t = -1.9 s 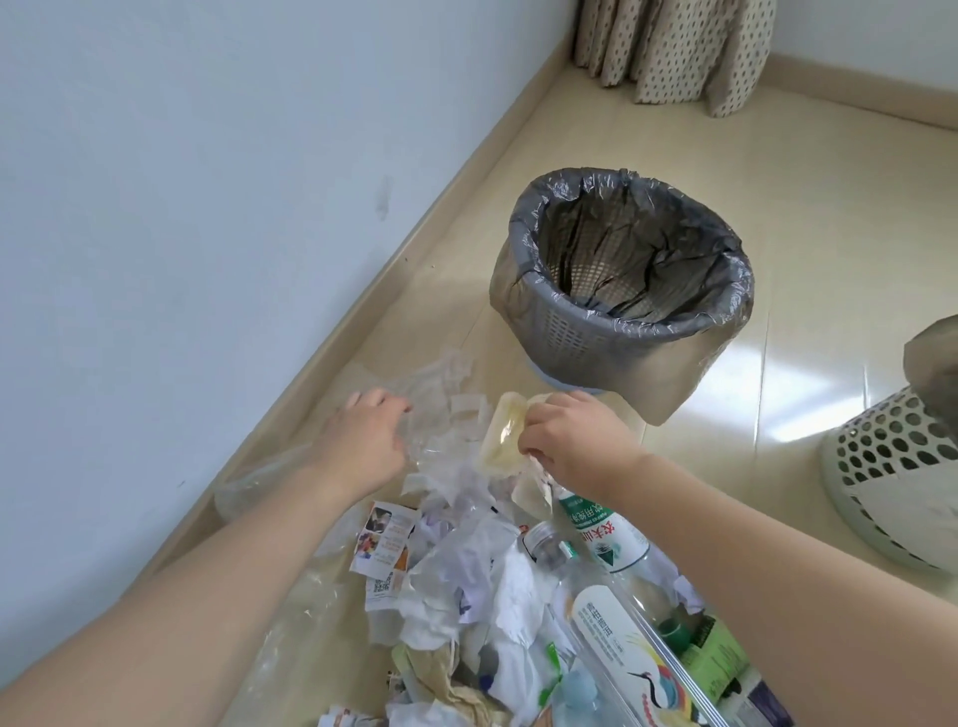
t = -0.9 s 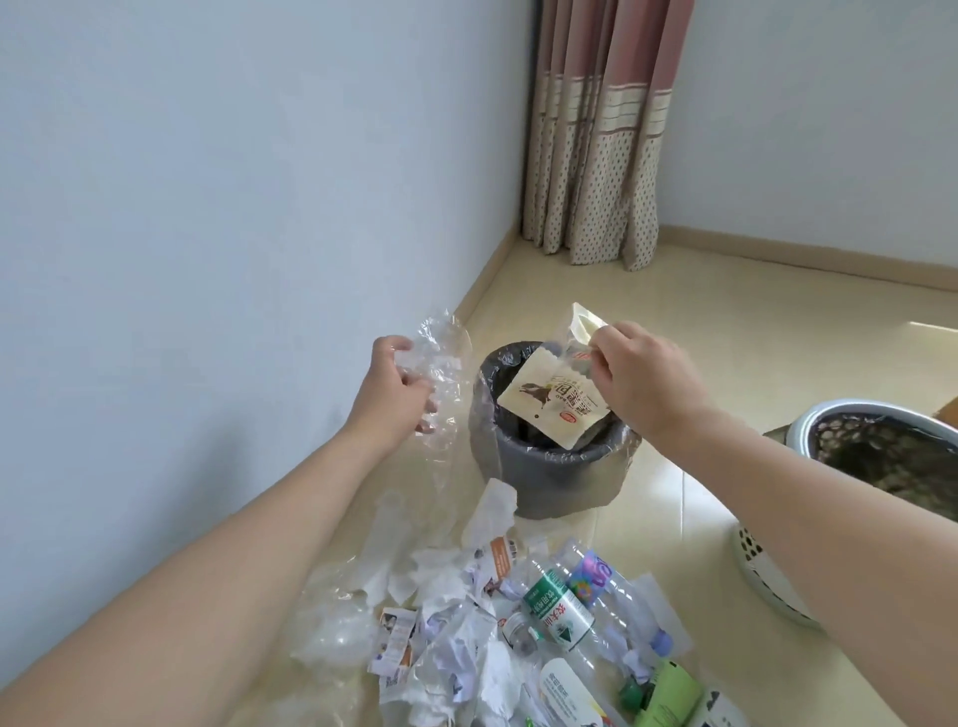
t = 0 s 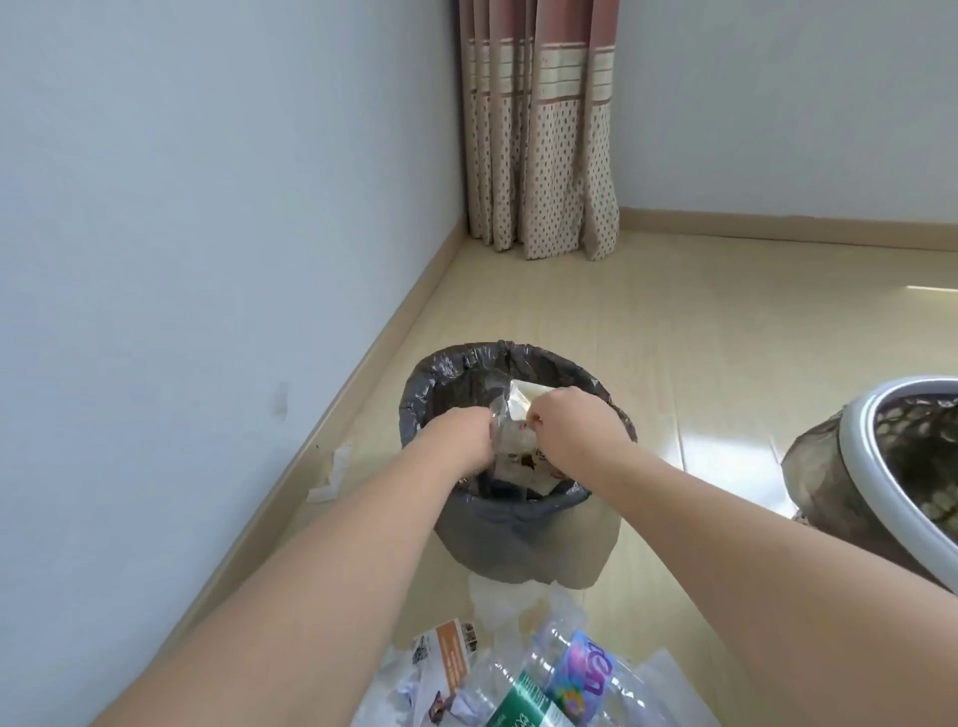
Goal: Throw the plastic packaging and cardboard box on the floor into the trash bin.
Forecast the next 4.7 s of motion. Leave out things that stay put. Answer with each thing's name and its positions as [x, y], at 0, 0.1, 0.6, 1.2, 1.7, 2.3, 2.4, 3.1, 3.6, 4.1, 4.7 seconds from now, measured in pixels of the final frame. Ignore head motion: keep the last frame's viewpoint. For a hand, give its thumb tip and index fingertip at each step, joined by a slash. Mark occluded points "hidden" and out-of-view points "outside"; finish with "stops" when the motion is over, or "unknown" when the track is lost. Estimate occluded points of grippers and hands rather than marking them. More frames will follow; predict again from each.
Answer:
clear plastic wrapper: [501, 435] [506, 455] [501, 470] [490, 453] [490, 453] [490, 453] [490, 453] [490, 453] [490, 453] hidden hidden
large crumpled clear plastic bag: outside outside outside outside outside outside outside hidden hidden hidden [501, 397]
small translucent plastic packet: outside outside outside outside outside outside outside hidden hidden hidden [535, 436]
left hand: [479, 446]/[485, 449] [483, 459]/[480, 467] [472, 438]/[468, 436] outside outside outside outside unknown
right hand: [555, 423]/[539, 430] [559, 433]/[541, 438] [566, 439]/[542, 424] outside outside outside outside unknown

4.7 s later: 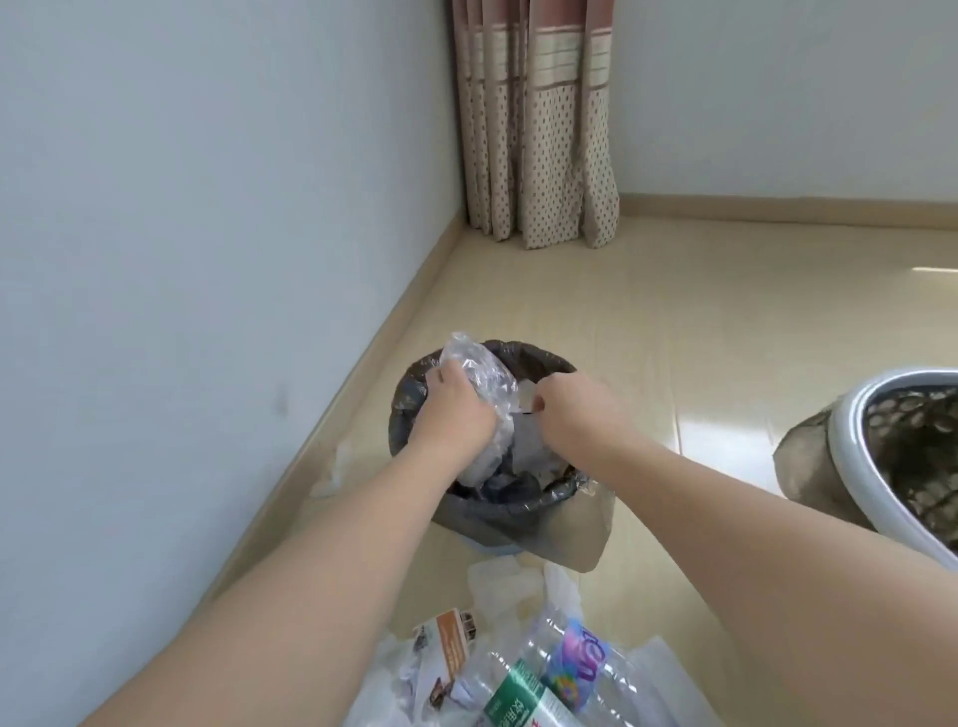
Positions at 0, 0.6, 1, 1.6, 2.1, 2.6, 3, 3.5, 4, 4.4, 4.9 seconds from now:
large crumpled clear plastic bag: [485, 405] [502, 485] [558, 553] [558, 553] [558, 553] [558, 553] [558, 553] [558, 553] hidden hidden hidden
small translucent plastic packet: [527, 435] [623, 493] [623, 493] [623, 493] [623, 493] [623, 493] [623, 493] [623, 493] hidden hidden hidden
small trash bin with black liner: [501, 450] [492, 456] [523, 456] [581, 482] stops
crumpled white tissue wad: hidden hidden hidden outside outside outside [445, 550] [549, 453] [543, 485] stops
long white tissue strip: outside outside outside outside outside outside [587, 586] [568, 395] [574, 486] stops
left hand: [476, 401]/[457, 366] [486, 471]/[497, 456] [442, 472]/[433, 418] [474, 592]/[472, 561] outside outside [392, 549]/[399, 543] [499, 438]/[513, 437] [287, 692]/[304, 687] outside/[343, 725] outside
right hand: [560, 408]/[541, 408] [569, 427]/[559, 384] [621, 451]/[618, 450] [705, 695]/[695, 652] outside outside [614, 535]/[604, 546] [614, 391]/[607, 401] [530, 612]/[519, 574] [433, 704]/[424, 687] [372, 711]/[376, 701]

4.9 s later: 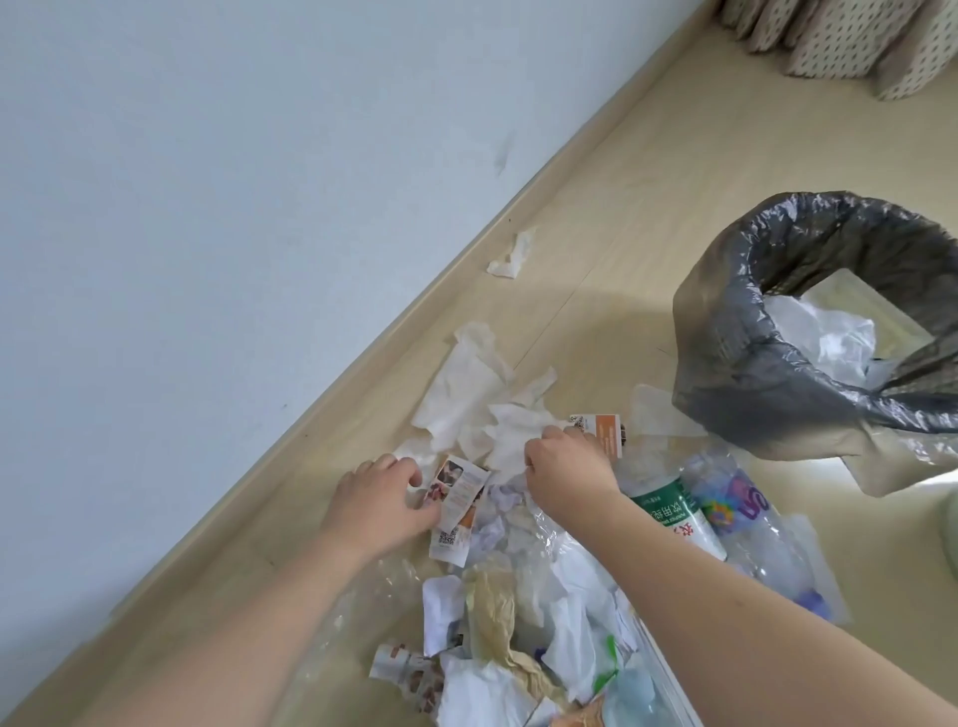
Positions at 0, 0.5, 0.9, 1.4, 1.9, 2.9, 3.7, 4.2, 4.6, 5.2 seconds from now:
flattened printed paper carton: [455, 502] [454, 486] [491, 448] [921, 153] [828, 357] stops
torn white tissue piece: [512, 436] [520, 446] [613, 384] [941, 212] [869, 318] hidden hidden hidden hidden hidden
small white tissue scrap: [512, 258] [512, 258] [512, 258] [512, 258] [512, 259] [513, 261] [507, 309] [616, 305] [799, 273] hidden
large white tissue sheet: [461, 387] [461, 387] [461, 387] [461, 387] [461, 387] [461, 387] [461, 387] [466, 405] [575, 363] [819, 270]
left hand: [438, 502]/[421, 483] [443, 506]/[438, 498] [410, 445]/[418, 478] [797, 115]/[771, 175] [734, 279]/[733, 268] [470, 399]/[458, 373] [465, 393]/[458, 385] [442, 380]/[440, 396] [561, 319]/[575, 337] [873, 245]/[876, 262]
right hand: [536, 460]/[535, 455] [553, 440]/[552, 446] [648, 364]/[638, 370] outside [937, 325]/[911, 288] [516, 288]/[521, 259] [509, 300]/[509, 314] [641, 281]/[632, 300] [891, 260]/[861, 281] outside

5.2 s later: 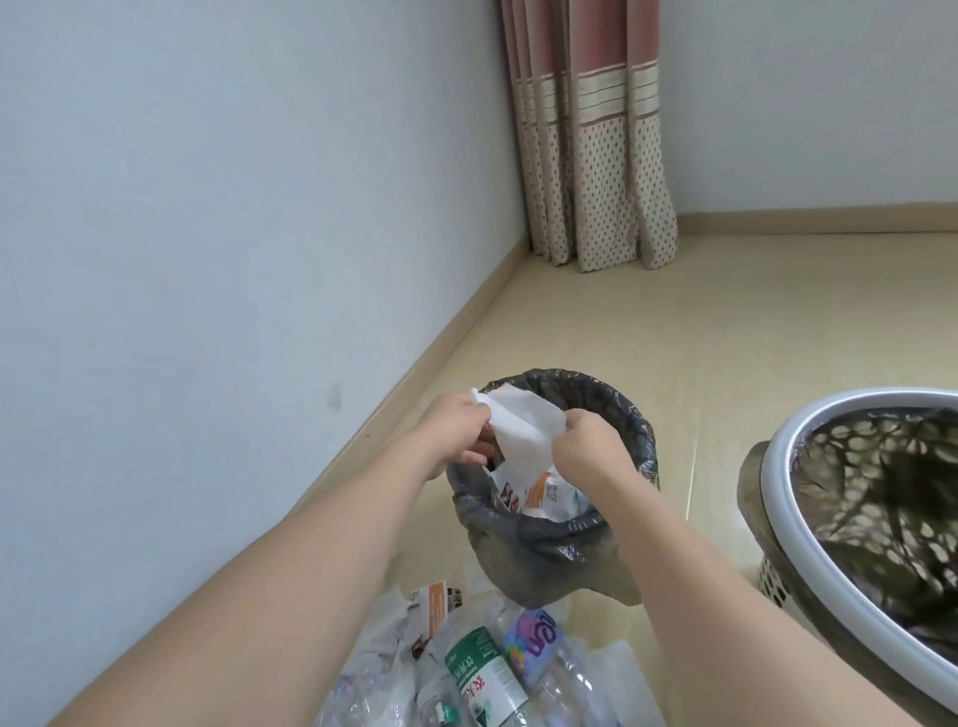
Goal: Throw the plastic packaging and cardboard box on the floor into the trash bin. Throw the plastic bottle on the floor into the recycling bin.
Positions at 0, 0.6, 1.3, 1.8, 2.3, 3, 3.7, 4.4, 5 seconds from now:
large white tissue sheet: [522, 427] [567, 449] [567, 449] [567, 449] [567, 449] hidden hidden hidden hidden
crinkled clear plastic film: outside outside outside outside [130, 694] [547, 436] [534, 471] [522, 456] [522, 456]
crumpled white tissue: [250, 693] [250, 693] [234, 695] [233, 689] [300, 576] [571, 448] [560, 489] [576, 469] [576, 469]
left hand: [481, 419]/[492, 427] [283, 536]/[290, 545] outside outside [126, 665]/[168, 653] [523, 418]/[539, 414] [512, 456]/[533, 458] [291, 701]/[317, 679] outside
right hand: [576, 444]/[552, 436] [389, 510]/[384, 466] [232, 714]/[228, 669] [225, 695]/[232, 701] [277, 572]/[275, 581] [588, 434]/[573, 426] [574, 439]/[569, 441] [431, 637]/[411, 608] outside

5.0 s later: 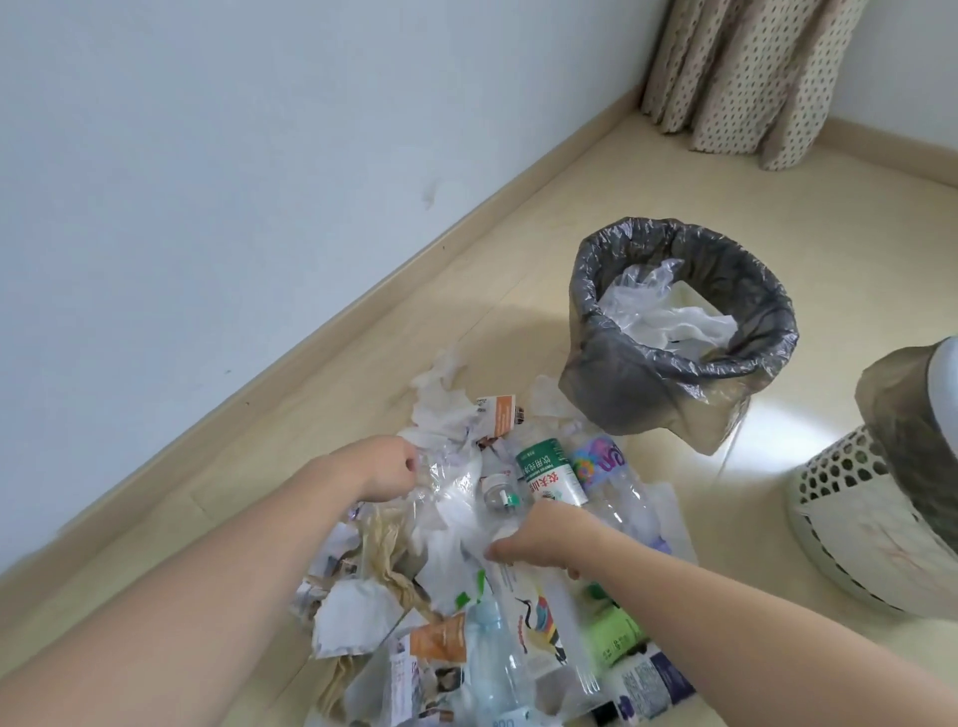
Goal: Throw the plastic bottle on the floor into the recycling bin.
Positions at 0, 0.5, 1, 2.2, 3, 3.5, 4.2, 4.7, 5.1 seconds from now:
pale blue plastic bottle: [495, 667] [495, 667] [542, 720] outside outside outside outside outside outside
large clear bottle with bird label: [539, 612] [608, 526] [610, 509] outside outside outside outside outside outside
left hand: [401, 473]/[405, 484] [490, 508]/[492, 522] [543, 616]/[507, 584] outside outside outside outside outside [570, 397]/[566, 394]
right hand: [492, 548]/[533, 542] [578, 506]/[601, 492] [584, 498]/[607, 438] outside outside outside outside outside [703, 434]/[679, 394]

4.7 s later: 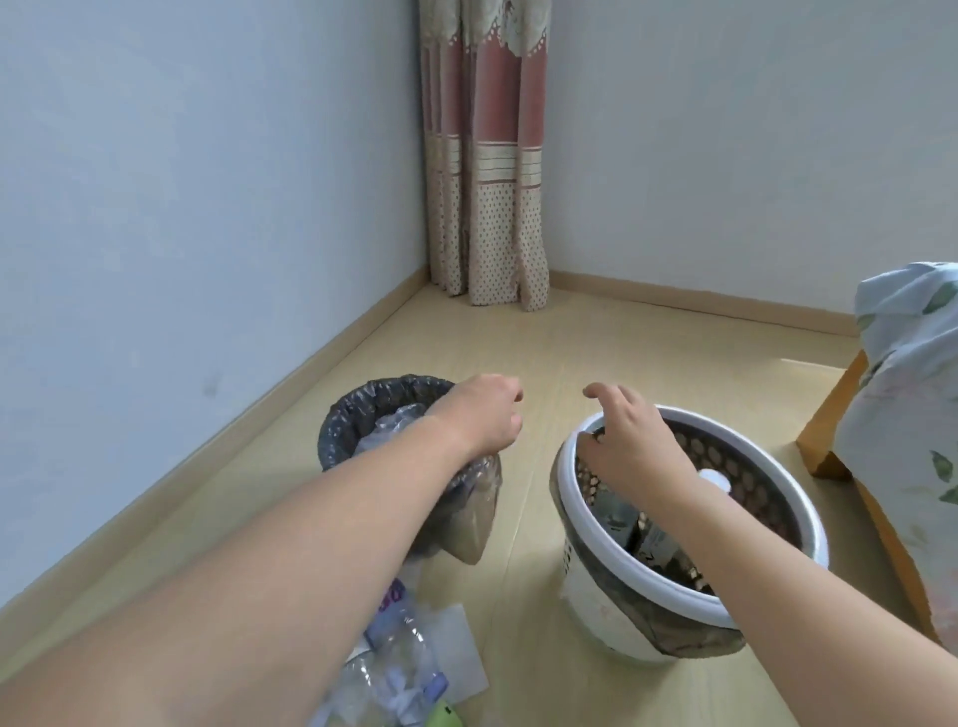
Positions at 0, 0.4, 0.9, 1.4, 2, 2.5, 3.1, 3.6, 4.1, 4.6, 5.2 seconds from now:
water bottle with green cap: [355, 682] [355, 682] [355, 682] [311, 655] [269, 526] [540, 390] [632, 502] [607, 542] [615, 522] stops
lime green bottle with white cap: [443, 717] [443, 717] [443, 717] outside [401, 597] [678, 364] [690, 505] [697, 581] [699, 572] stops
clear bottle with colorful purple label: [403, 637] [403, 637] [403, 637] [403, 637] [403, 637] [403, 637] [403, 637] [403, 637] [403, 637] [403, 637] [375, 639]
left hand: [517, 410]/[518, 392] [283, 565]/[288, 561] outside [314, 709]/[343, 688] [302, 518]/[290, 480] [574, 281]/[564, 307] [656, 460]/[636, 446] [606, 505]/[610, 497] [599, 454]/[598, 446] [370, 611]/[385, 587] [388, 664]/[408, 602]
right hand: [583, 429]/[583, 383] [389, 564]/[378, 532] outside/[408, 694] outside [427, 641]/[406, 586] [648, 349]/[657, 353] [678, 489]/[698, 449] [690, 550]/[675, 504] [668, 497]/[665, 493] outside outside

